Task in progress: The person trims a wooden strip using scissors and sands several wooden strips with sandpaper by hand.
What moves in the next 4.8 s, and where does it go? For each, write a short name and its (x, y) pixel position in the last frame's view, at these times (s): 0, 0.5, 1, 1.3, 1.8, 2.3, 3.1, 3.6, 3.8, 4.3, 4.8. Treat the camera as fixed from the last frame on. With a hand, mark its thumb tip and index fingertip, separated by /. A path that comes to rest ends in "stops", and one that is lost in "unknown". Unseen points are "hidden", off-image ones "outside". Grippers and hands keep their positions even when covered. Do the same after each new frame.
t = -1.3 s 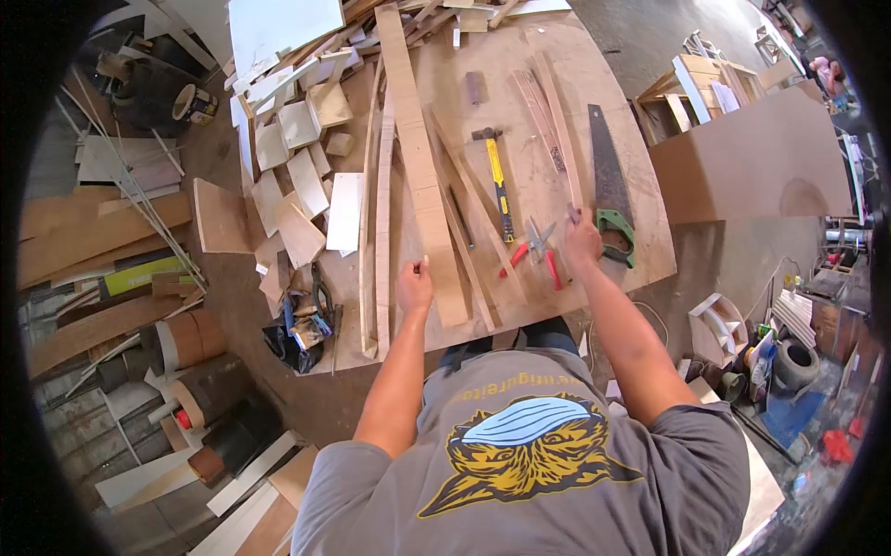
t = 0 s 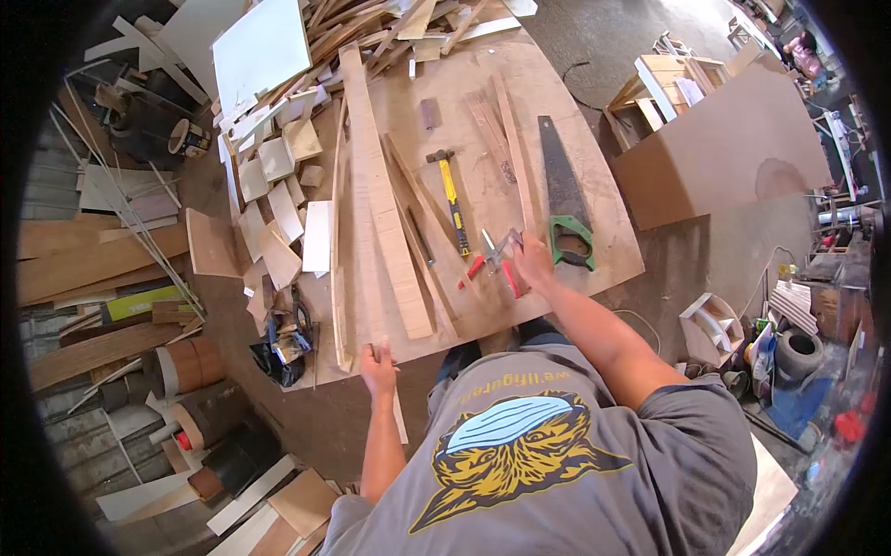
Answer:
long pale wooden strip: (368, 264) (490, 238) (503, 239) (503, 236) (458, 224) (380, 227) (346, 261) (345, 249) (347, 246) (352, 247) (355, 256)
shorter reddish wooden strip: (518, 163) (527, 169) (527, 169) (527, 169) (523, 168) (516, 161) (445, 176) (484, 157) stops
small piece of sandpaper: (517, 239) (559, 224) (561, 224) (556, 228) (532, 229) (525, 225) (469, 249) (449, 256) (442, 259) (424, 266) (417, 261)
left hand: (385, 341)/(384, 351) (485, 315)/(484, 324) (497, 306)/(502, 313) (497, 304)/(502, 311) (471, 311)/(461, 320) (407, 322)/(399, 332) (371, 320)/(356, 322) (366, 320)/(347, 316) (369, 318)/(352, 316) (372, 309)/(363, 310) (360, 306)/(368, 316)
right hand: (513, 240)/(521, 245) (557, 226)/(565, 232) (559, 227)/(565, 232) (555, 230)/(562, 233) (529, 239)/(542, 228) (523, 236)/(532, 229) (470, 261)/(480, 252) (496, 234)/(507, 228) (459, 278)/(472, 268) (417, 277)/(433, 270) (408, 269)/(420, 268)

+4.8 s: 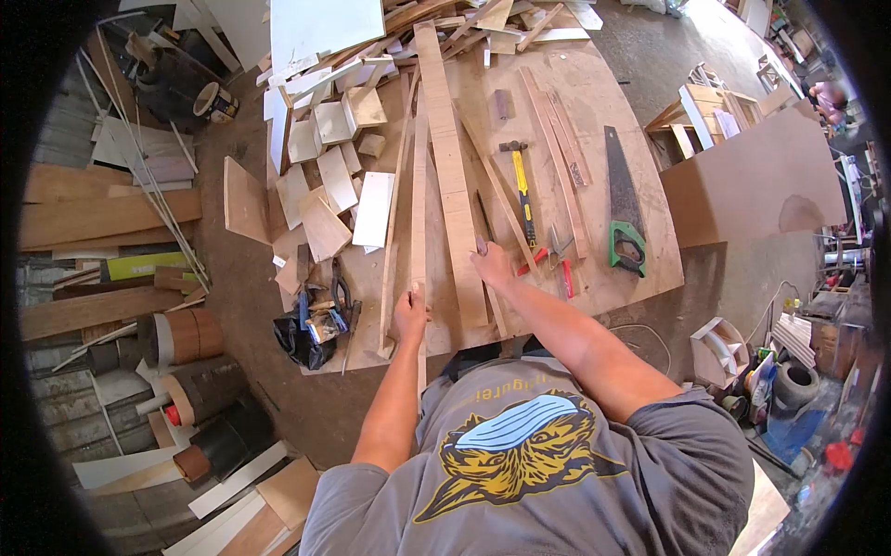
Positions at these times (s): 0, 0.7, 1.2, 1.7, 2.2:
long pale wooden strip: (419, 234) (420, 224) (496, 224) (557, 229) (512, 202)
small piece of sandpaper: (482, 247) (499, 246) (545, 223) (580, 210) (574, 215)
left hand: (417, 288)/(422, 300) (412, 300)/(414, 318) (460, 298)/(450, 318) (525, 308)/(515, 304) (524, 278)/(507, 278)
right hand: (471, 255)/(482, 255) (490, 248)/(497, 254) (533, 221)/(533, 229) (566, 209)/(566, 214) (573, 223)/(582, 216)

